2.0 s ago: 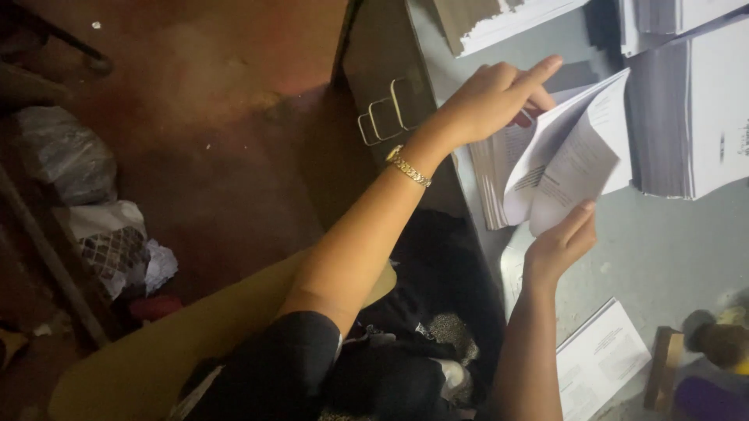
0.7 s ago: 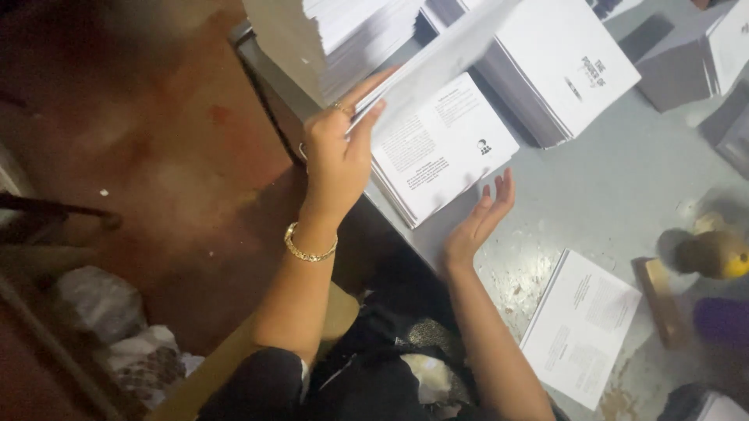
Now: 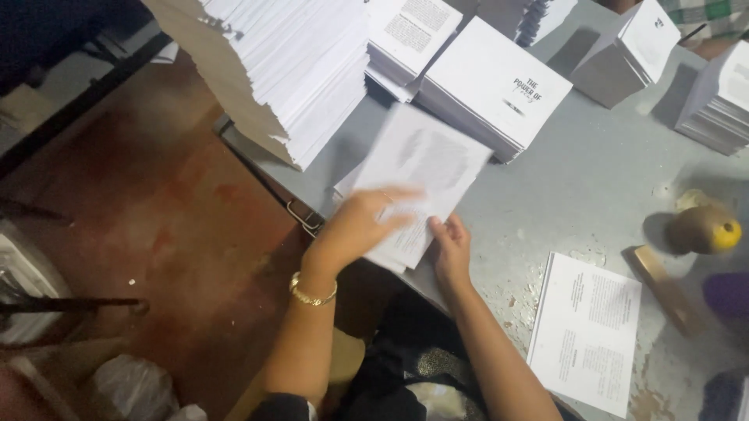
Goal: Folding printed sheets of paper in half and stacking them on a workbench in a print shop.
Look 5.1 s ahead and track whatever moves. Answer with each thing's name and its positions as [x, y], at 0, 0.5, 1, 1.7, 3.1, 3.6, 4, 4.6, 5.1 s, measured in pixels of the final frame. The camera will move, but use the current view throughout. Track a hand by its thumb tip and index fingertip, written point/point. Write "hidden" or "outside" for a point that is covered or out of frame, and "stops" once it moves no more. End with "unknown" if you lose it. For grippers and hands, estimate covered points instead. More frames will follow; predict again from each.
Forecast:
thin bunch of folded printed sheets: [419, 181] [372, 243] [489, 238] [527, 249] [571, 264] [516, 292] [504, 359] [537, 307] [519, 287]
left hand: [423, 213]/[416, 199] [367, 214]/[350, 185] [458, 211]/[438, 170] [474, 248]/[490, 221] [517, 350]/[541, 240] [506, 308]/[542, 299] [509, 327]/[533, 291] [376, 174]/[377, 153] [539, 314]/[520, 263]
right hand: [430, 215]/[432, 202] [424, 237]/[426, 223] [553, 259]/[567, 249] [562, 269]/[615, 256] [579, 299]/[590, 271] [553, 322]/[551, 283] [540, 341]/[521, 303] [585, 330]/[575, 293] [534, 294]/[528, 281]

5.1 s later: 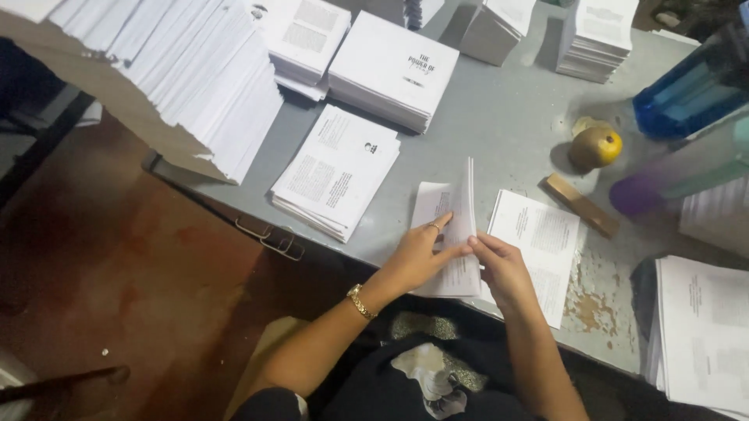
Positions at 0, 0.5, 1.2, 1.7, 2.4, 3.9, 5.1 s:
thick stack of folded printed sheets: [336, 172] [336, 172] [336, 172] [336, 172] [336, 172] [417, 251] [476, 297]
thin bunch of folded printed sheets: [454, 234] [447, 234] [458, 242] [468, 231] [380, 157] hidden hidden
left hand: [470, 249]/[450, 213] [441, 242]/[456, 186] [407, 199]/[401, 197] [319, 165]/[306, 137] [327, 162]/[315, 152] [406, 276]/[393, 281] [454, 367]/[436, 318]
right hand: [468, 237]/[464, 229] [478, 233]/[459, 230] [498, 243]/[484, 235] [518, 241]/[509, 226] [538, 249]/[550, 227] [444, 277]/[468, 240] [441, 288]/[446, 262]

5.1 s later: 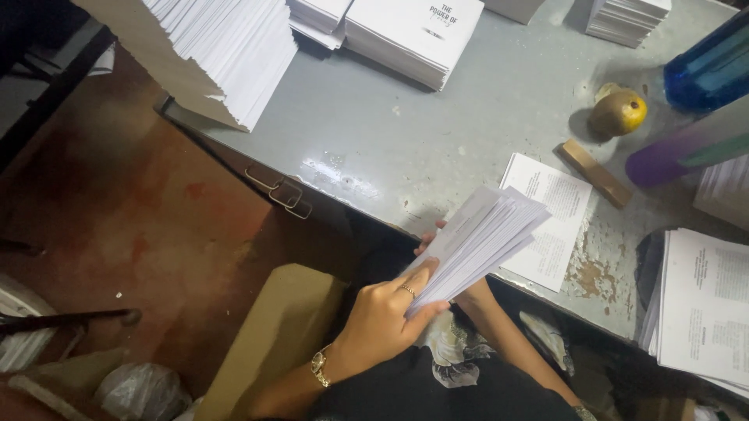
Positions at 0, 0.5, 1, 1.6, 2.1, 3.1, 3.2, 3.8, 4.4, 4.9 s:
thick stack of folded printed sheets: [474, 246] [467, 227] [463, 172] [451, 166] [422, 160] [444, 160] [443, 161] [446, 160] [450, 189] [451, 198]
left hand: [446, 307]/[433, 262] [437, 299]/[410, 243] [442, 190]/[416, 164] [441, 193]/[428, 161] [427, 185]/[410, 159] [408, 176]/[429, 163] [410, 177]/[429, 164] [411, 170]/[418, 150] [389, 155]/[387, 143] [359, 158]/[352, 155]
right hand: [440, 242]/[448, 219] [450, 240]/[460, 214] [477, 208]/[512, 176] [417, 185]/[424, 169] [413, 179]/[428, 172] [422, 179]/[427, 182] [421, 181]/[427, 182] [424, 185]/[427, 189] [461, 197]/[453, 200] [476, 192]/[460, 203]

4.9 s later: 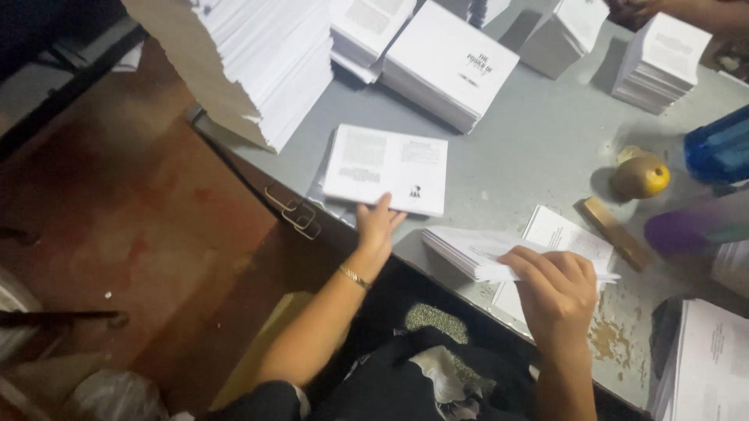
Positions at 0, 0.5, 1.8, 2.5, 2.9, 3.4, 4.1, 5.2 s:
thick stack of folded printed sheets: [497, 257] [493, 217] [410, 244] [414, 226] [365, 180] [372, 178] stops
thin set of white sheets printed with text: [562, 243] [562, 243] [562, 243] [562, 243] [562, 243] [541, 284] [539, 284] [535, 305]
left hand: [390, 195]/[382, 190] [381, 185]/[428, 195] [366, 252]/[354, 237] [384, 235]/[355, 226] [351, 198]/[331, 197] [424, 274]/[412, 311] [486, 312]/[483, 326] [515, 347]/[514, 331]
right hand: [521, 253]/[503, 262] [554, 198]/[562, 199] [470, 249]/[490, 224] [485, 246]/[501, 216] [561, 311]/[576, 292] [510, 345]/[528, 311] [520, 347]/[539, 317] [584, 391]/[585, 375]

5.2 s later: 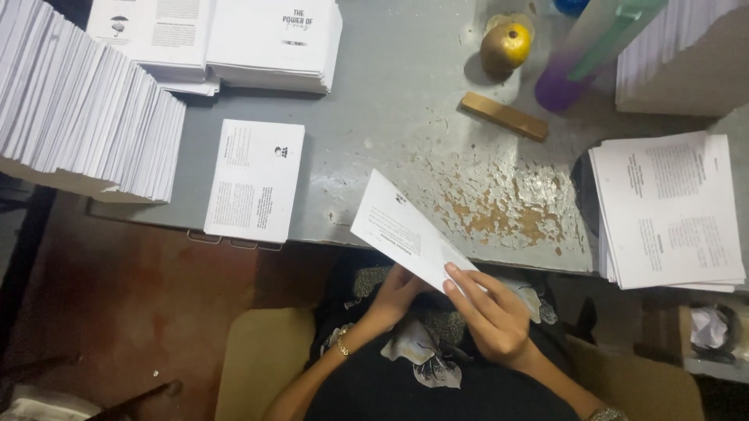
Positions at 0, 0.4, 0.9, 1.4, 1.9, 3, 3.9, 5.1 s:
thin set of white sheets printed with text: [412, 232] [431, 223] [431, 227] [446, 225] [445, 217] [440, 235] [444, 250] [425, 257]
left hand: [431, 273]/[434, 257] [412, 257]/[403, 251] [401, 201]/[377, 172] [430, 190]/[433, 182] [490, 235]/[479, 195] [408, 255]/[402, 246] [408, 247]/[405, 244] [385, 255]/[381, 267]
right hand: [456, 296]/[450, 282] [459, 254]/[467, 216] [454, 290]/[452, 240] [485, 294]/[483, 227] [486, 245]/[493, 229] [490, 250]/[485, 234] [475, 261]/[477, 236] [485, 283]/[490, 274]

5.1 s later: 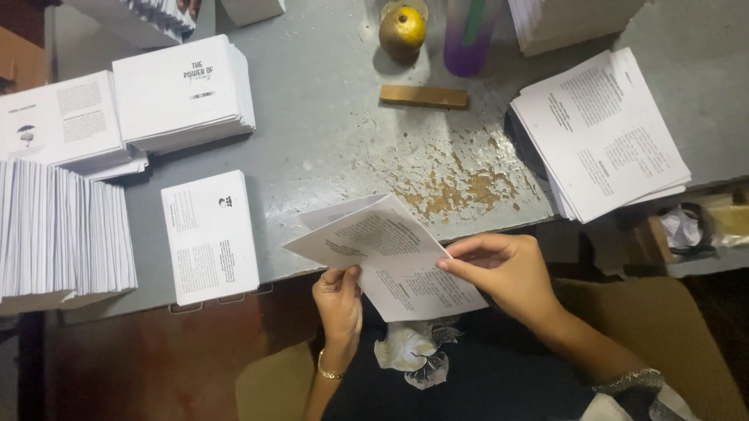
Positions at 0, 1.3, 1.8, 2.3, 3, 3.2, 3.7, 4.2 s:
thin set of white sheets printed with text: [386, 257] [381, 273] [394, 273] [383, 260] [380, 263] [380, 263] [380, 254] [383, 227]
left hand: [355, 266]/[355, 279] [352, 272]/[349, 294] [362, 275]/[365, 277] [348, 271]/[349, 269] [346, 275]/[344, 274] [343, 272]/[345, 272] [344, 267]/[341, 260] [350, 238]/[333, 238]
right hand: [441, 266]/[444, 255] [429, 279]/[423, 268] [428, 295]/[417, 269] [441, 268]/[438, 254] [440, 267]/[443, 253] [440, 260]/[443, 252] [442, 252]/[436, 244] [437, 222]/[437, 208]

